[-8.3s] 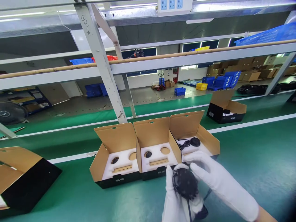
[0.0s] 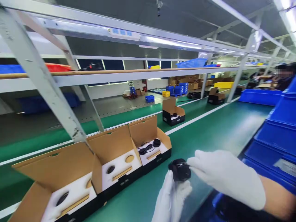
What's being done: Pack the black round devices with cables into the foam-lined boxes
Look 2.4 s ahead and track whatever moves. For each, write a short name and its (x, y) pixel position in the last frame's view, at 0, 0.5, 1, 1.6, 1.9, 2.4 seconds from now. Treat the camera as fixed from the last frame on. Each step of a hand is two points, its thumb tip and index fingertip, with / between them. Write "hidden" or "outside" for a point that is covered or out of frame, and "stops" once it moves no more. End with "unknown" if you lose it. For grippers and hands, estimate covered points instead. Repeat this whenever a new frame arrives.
black round device with cable: (180, 170) (151, 182) (143, 171) (150, 176) (148, 175) (155, 179)
left hand: (168, 173)/(177, 171) (148, 180)/(138, 163) (125, 167)/(141, 165) (131, 172)/(154, 170) (130, 177)/(137, 165) (160, 191)/(131, 180)
right hand: (195, 164)/(196, 171) (159, 162)/(164, 173) unknown

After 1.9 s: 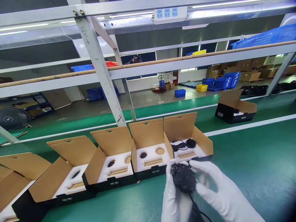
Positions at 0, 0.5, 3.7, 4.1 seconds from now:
black round device with cable: (184, 178) (191, 187) (160, 149) (190, 143)
foam-lined black cardboard box: (186, 144) (186, 144) (186, 146) (177, 125)
left hand: (166, 174)/(171, 163) (201, 204)/(166, 177) (150, 154)/(148, 147) (151, 149)/(148, 143)
right hand: (190, 184)/(186, 165) (197, 200)/(183, 164) (181, 160)/(182, 151) (172, 135)/(176, 134)

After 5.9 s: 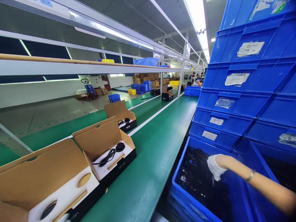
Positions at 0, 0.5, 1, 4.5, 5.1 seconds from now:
black round device with cable: hidden (144, 180) (92, 202) (52, 195) (85, 175)
right hand: (208, 173)/(214, 173) (152, 172)/(158, 174) outside outside unknown

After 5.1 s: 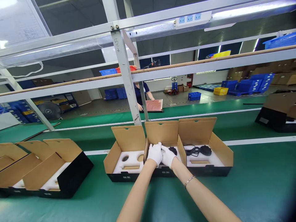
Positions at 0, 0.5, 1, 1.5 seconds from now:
left hand: (162, 155)/(159, 147) (160, 153)/(157, 149) (157, 157)/(155, 150) (153, 152)/(153, 148)

